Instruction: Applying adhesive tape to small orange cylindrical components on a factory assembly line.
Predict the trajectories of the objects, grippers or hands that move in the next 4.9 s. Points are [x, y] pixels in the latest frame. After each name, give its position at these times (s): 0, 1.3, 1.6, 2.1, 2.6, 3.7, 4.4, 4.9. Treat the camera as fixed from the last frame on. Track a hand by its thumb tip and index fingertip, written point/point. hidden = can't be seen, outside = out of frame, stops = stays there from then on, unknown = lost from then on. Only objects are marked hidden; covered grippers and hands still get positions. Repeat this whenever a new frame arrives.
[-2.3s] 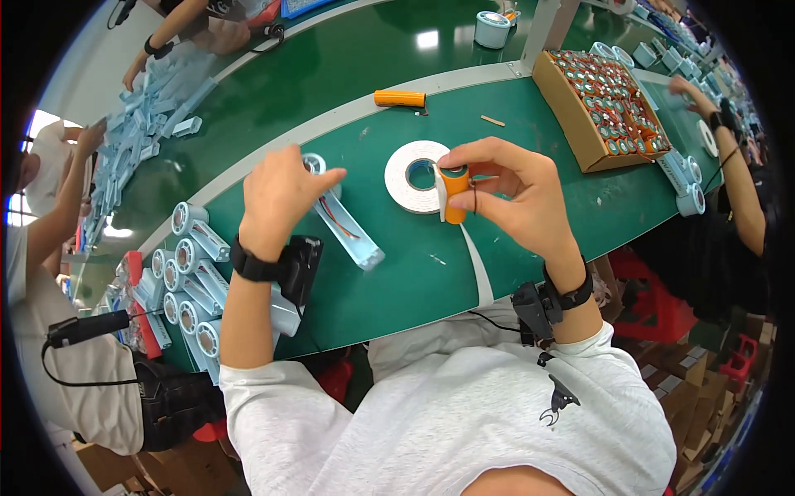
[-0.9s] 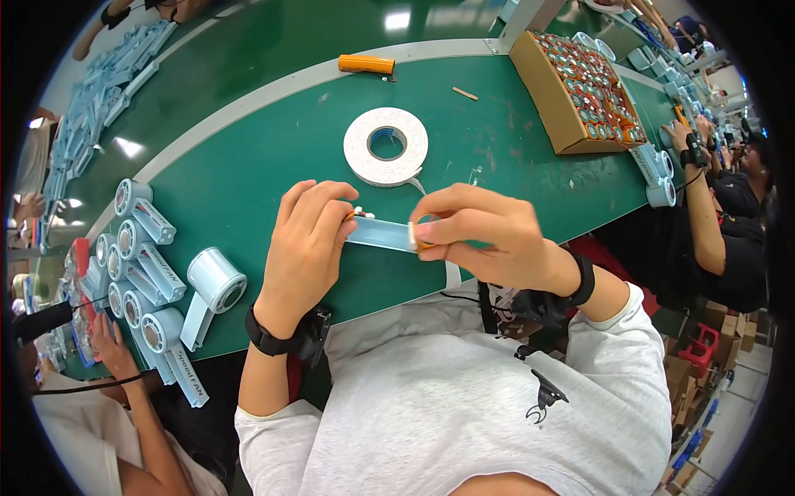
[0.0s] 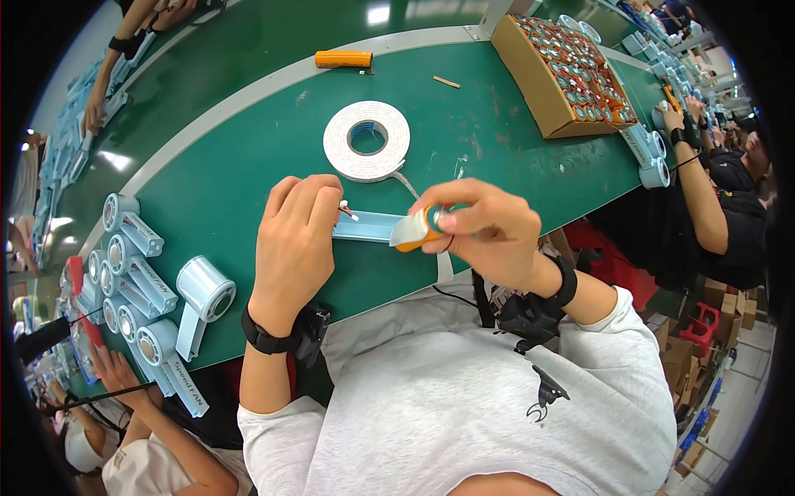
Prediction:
orange cylindrical battery: [419, 229] hidden hidden [367, 230] [387, 230] [381, 250] [376, 251] [372, 252]
light blue fan housing: [358, 226] [345, 233] [346, 232] [343, 231] [351, 229] [354, 240] [332, 206] [344, 238]
left hand: [328, 209]/[333, 202] [326, 199]/[328, 196] [322, 199]/[325, 195] [322, 213]/[322, 215] [322, 219]/[324, 215] [337, 233]/[334, 215] [341, 211]/[340, 198] [333, 228]/[339, 212]
right hand: [431, 231]/[438, 230] [380, 235]/[375, 232] [378, 239]/[377, 237] [364, 234]/[359, 221] [372, 237]/[352, 220] [393, 262]/[358, 235] [370, 251]/[361, 242] [393, 234]/[355, 215]

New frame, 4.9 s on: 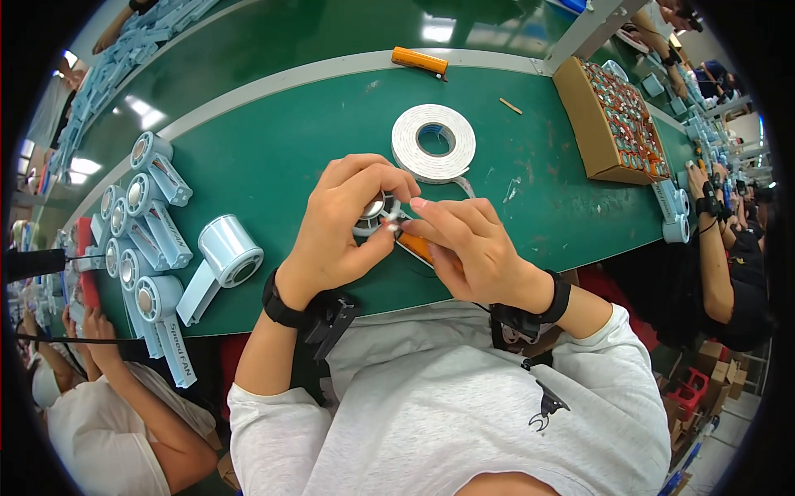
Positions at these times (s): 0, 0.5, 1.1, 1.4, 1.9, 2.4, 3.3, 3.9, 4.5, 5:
orange cylindrical battery: [420, 249] [412, 256] [402, 265] [407, 257] [469, 264] [456, 215] [442, 217] [593, 189] [461, 209] [485, 202]
light blue fan housing: [395, 229] [393, 244] [402, 236] [416, 246] [420, 243] [408, 207] [381, 197] [389, 204] [393, 199] [401, 197]
left hand: [385, 218]/[397, 202] [383, 204]/[388, 194] [404, 192]/[409, 178] [410, 192]/[418, 180] [403, 189]/[418, 178] [385, 171]/[391, 156] [346, 150]/[351, 142] [354, 157]/[355, 152] stops
right hand: [440, 237]/[417, 206] [425, 236]/[386, 209] [418, 245]/[401, 207] [421, 247]/[428, 235] [431, 257]/[436, 233] [410, 222]/[416, 180] [450, 224]/[461, 194] [609, 222]/[644, 177] [437, 213]/[420, 192] [430, 210]/[427, 199]

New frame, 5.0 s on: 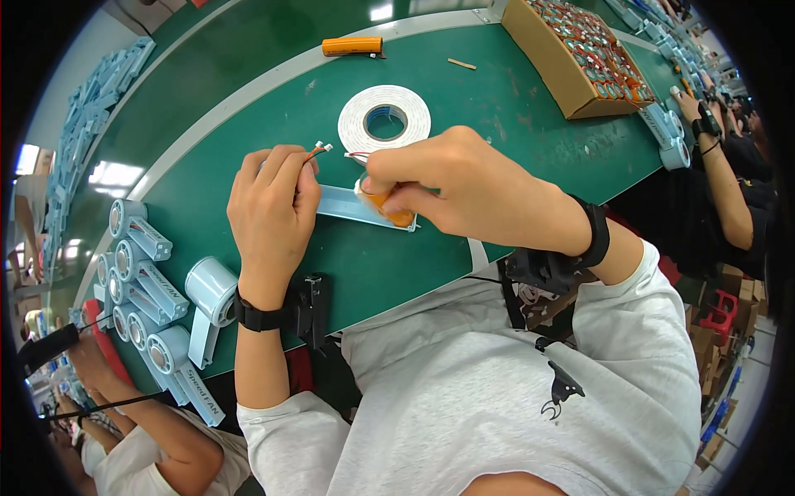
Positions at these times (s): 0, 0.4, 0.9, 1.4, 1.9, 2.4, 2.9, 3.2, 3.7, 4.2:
orange cylindrical battery: [388, 203] [369, 218] [326, 208] [359, 170] [388, 91] [277, 3] outside stops
light blue fan housing: [342, 203] [330, 207] [319, 208] [334, 191] [341, 182] outside outside stops
orange cylindrical battery: [352, 46] [352, 46] [352, 46] [352, 46] [352, 46] [362, 47] [418, 80] [423, 55] [501, 154] [431, 79]
white adhesive tape roll: [384, 123] [384, 123] [384, 123] [384, 123] [384, 123] [384, 123] [384, 123] [363, 111] [302, 75] [308, 106]
left hand: [307, 168]/[306, 165] [295, 164]/[309, 158] [297, 165]/[307, 159] [313, 175]/[315, 168] [339, 207]/[325, 183] [214, 106]/[206, 91] [340, 177]/[341, 90] [363, 166]/[347, 124] [333, 129]/[319, 82] [349, 152]/[324, 121]
right hand: [394, 201]/[386, 191] [364, 199]/[363, 195] [345, 213]/[327, 195] [374, 204]/[345, 162] [358, 203]/[327, 163] [369, 63]/[380, 43] [409, 59]/[385, 49] [426, 70]/[410, 59] [444, 187]/[452, 181] [415, 81]/[392, 65]

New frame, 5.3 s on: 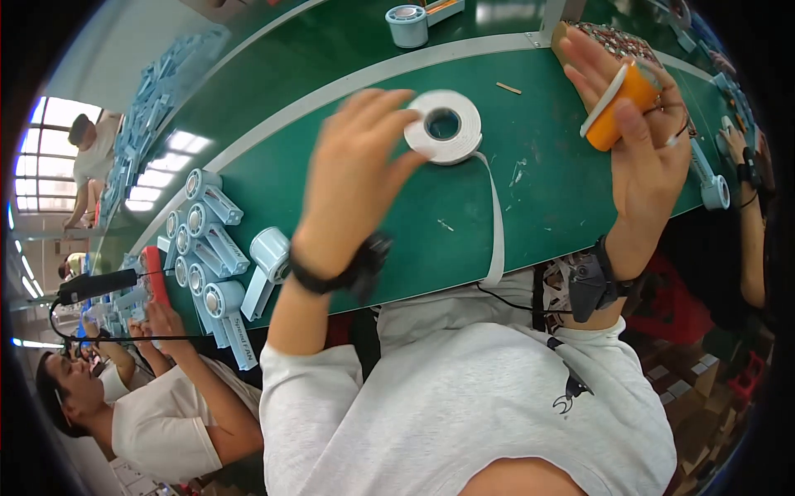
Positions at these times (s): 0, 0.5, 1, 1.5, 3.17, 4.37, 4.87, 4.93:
orange cylindrical battery: [619, 107] [517, 170] [409, 210] [425, 225] [426, 197] [365, 21] outside outside
light blue fan housing: [268, 264] [354, 199] [372, 208] [370, 213] [401, 187] [344, 32] outside outside
left hand: [399, 169]/[400, 126] [345, 208]/[310, 170] [380, 224]/[377, 208] [368, 198]/[371, 196] [373, 223]/[373, 174] [322, 50]/[296, 20] [304, 139]/[284, 107] [297, 139]/[281, 112]
right hand: [637, 97]/[626, 57] [512, 186]/[511, 123] [429, 219]/[407, 183] [447, 225]/[434, 210] [397, 217]/[369, 161] [606, 93]/[623, 46] [581, 49]/[591, 27] [582, 45]/[590, 28]

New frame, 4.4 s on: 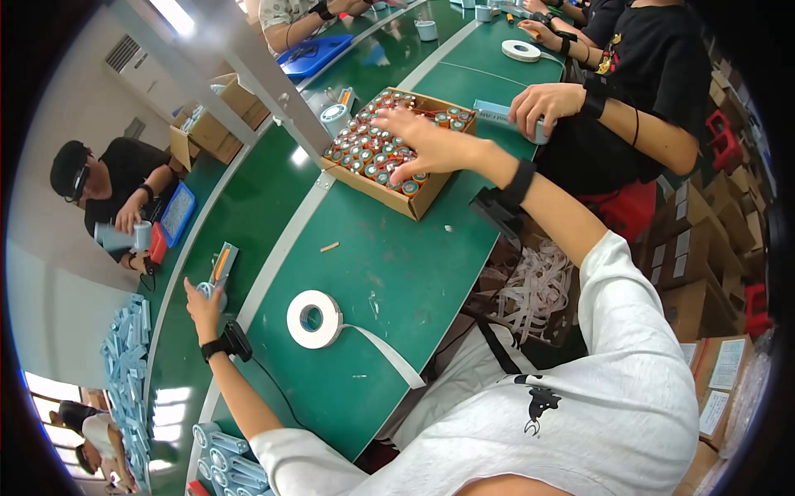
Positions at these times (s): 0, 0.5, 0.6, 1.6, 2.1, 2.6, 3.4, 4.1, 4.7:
orange cylindrical battery: [222, 263] [216, 231] [216, 231] [216, 231] [216, 231] [216, 231] [216, 231] hidden hidden
light blue fan housing: [216, 280] [208, 252] stops
bunch of orange batteries: hidden hidden hidden [318, 128] [357, 242] stops
pair of light blue fan housings: hidden [182, 291] [182, 291] [182, 291] [182, 291] [211, 249] [246, 398] [256, 413] [256, 413]
left hand: [217, 290]/[185, 276] [244, 376]/[218, 361] [241, 378]/[219, 364] [244, 379]/[236, 367] [248, 330]/[219, 307] [232, 262]/[201, 254] [266, 413]/[230, 421] [376, 425]/[365, 397] [381, 429]/[369, 408]
right hand: [393, 178]/[376, 122] [361, 151]/[357, 120] [359, 148]/[355, 123] [280, 104]/[285, 92] [320, 202]/[330, 196] [357, 274]/[362, 289] [358, 347]/[368, 355] [370, 402]/[370, 418] [378, 412]/[373, 427]

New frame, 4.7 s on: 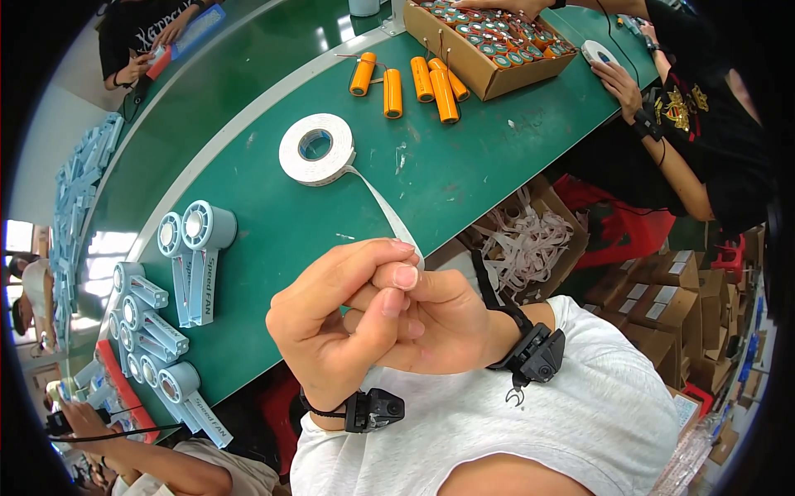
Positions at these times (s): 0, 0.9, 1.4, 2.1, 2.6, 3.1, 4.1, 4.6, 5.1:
bunch of orange batteries: hidden hidden hidden hidden hidden hidden [413, 69] [397, 64] [397, 64]
left hand: [396, 293]/[397, 249] [297, 226]/[299, 201] [299, 232]/[300, 203] [299, 230]/[302, 202] [303, 237]/[305, 204] stops
right hand: [407, 261]/[401, 277] [454, 145]/[458, 148] [460, 35]/[467, 14] [461, 15]/outside [478, 29]/outside [481, 38]/[475, 27] [413, 18]/[406, 15] [488, 36]/[497, 30] outside

